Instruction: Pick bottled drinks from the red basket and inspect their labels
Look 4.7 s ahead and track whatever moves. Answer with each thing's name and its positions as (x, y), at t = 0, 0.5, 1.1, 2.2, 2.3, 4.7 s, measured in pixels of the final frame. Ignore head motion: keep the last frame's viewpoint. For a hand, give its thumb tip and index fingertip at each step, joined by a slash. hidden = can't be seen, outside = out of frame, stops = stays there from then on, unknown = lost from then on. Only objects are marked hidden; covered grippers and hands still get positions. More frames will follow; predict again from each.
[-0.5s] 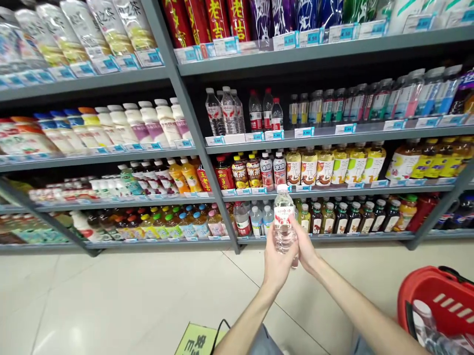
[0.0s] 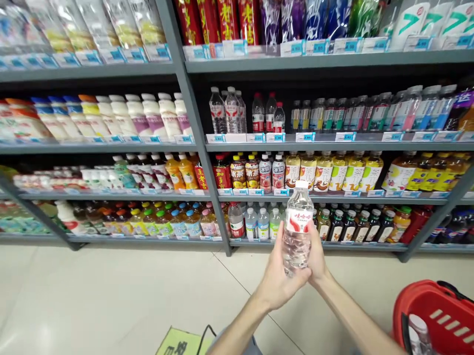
clear water bottle with red-and-white label: (298, 229) (297, 227) (311, 236) (302, 240) (304, 240) (302, 226)
left hand: (311, 268)/(283, 221) (311, 269)/(283, 221) (318, 282)/(291, 224) (299, 258)/(282, 226) (299, 259)/(282, 226) (309, 274)/(281, 224)
right hand: (307, 221)/(288, 220) (308, 220)/(289, 222) (319, 222)/(297, 226) (309, 222)/(288, 224) (310, 222)/(289, 225) unknown

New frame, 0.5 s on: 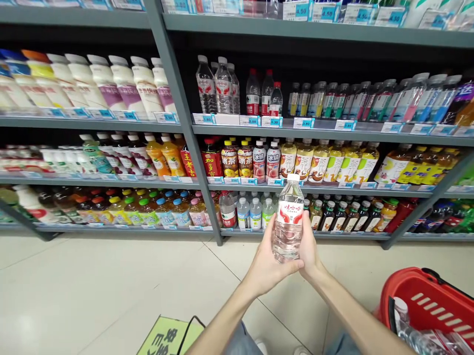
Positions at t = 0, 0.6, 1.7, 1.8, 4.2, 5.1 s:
clear water bottle with red-and-white label: (289, 219) (303, 228) (294, 232) (295, 232) (295, 218) (294, 213)
left hand: (305, 263)/(275, 213) (310, 275)/(284, 215) (292, 251)/(274, 217) (292, 252)/(274, 218) (301, 267)/(273, 216) (296, 254)/(272, 213)
right hand: (302, 212)/(281, 214) (313, 214)/(290, 218) (304, 213)/(281, 216) (305, 214)/(282, 217) unknown

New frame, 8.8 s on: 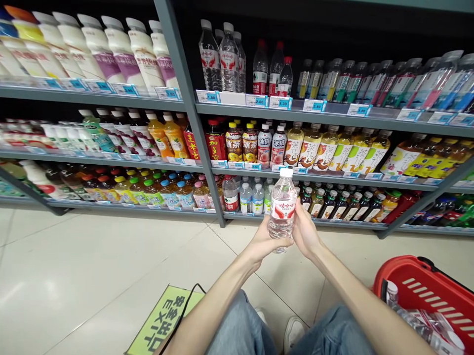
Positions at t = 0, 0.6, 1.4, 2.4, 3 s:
clear water bottle with red-and-white label: (282, 209) (290, 207) (281, 218) (294, 210) (296, 211)
left hand: (297, 241)/(283, 217) (296, 234)/(280, 211) (269, 214)/(296, 236) (290, 222)/(289, 210) (292, 232)/(284, 206)
right hand: (297, 199)/(284, 195) (306, 196)/(292, 195) (300, 211)/(294, 195) (310, 192)/(286, 194) (305, 202)/(290, 197)

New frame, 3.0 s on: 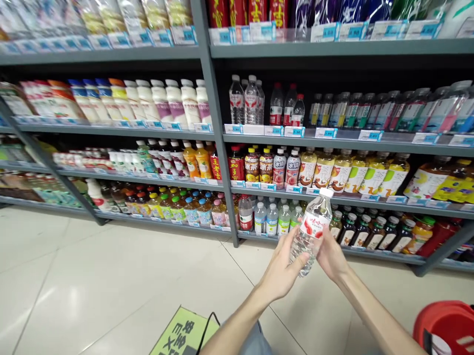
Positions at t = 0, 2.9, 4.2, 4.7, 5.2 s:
clear water bottle with red-and-white label: (312, 233) hidden hidden (231, 101) (231, 101)
clear water bottle with red-and-white label: hidden (467, 349) outside (302, 230) (305, 239)
left hand: (308, 255)/(299, 227) (371, 286)/(372, 288) (322, 299)/(333, 285) (308, 245)/(299, 227) (309, 266)/(303, 242)

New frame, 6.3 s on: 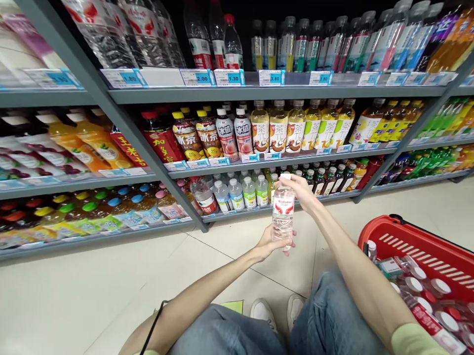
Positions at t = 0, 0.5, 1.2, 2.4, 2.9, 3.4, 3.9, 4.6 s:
clear water bottle with red-and-white label: (283, 213) (284, 214) (285, 213) (284, 214) (283, 211) (280, 213) (283, 221) (292, 233)
left hand: (292, 241)/(291, 226) (293, 245)/(295, 233) (292, 241)/(294, 232) (292, 240)/(288, 221) (285, 238)/(285, 222) (281, 237)/(281, 218) (294, 239)/(289, 228) (305, 254)/(297, 240)
right hand: (280, 177)/(281, 179) (272, 182)/(275, 186) (276, 180)/(278, 185) unknown

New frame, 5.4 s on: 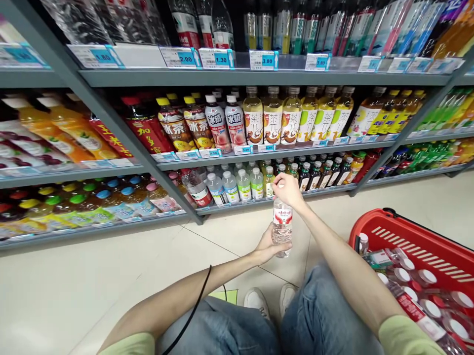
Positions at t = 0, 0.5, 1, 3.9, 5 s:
left hand: (293, 246)/(286, 227) (291, 243)/(284, 222) (285, 248)/(279, 215) (287, 224)/(284, 212) (278, 213)/(287, 220)
right hand: (272, 186)/(274, 186) (278, 180)/(279, 181) (292, 170)/(293, 176) (283, 178)/(282, 183) (283, 180)/(277, 184)

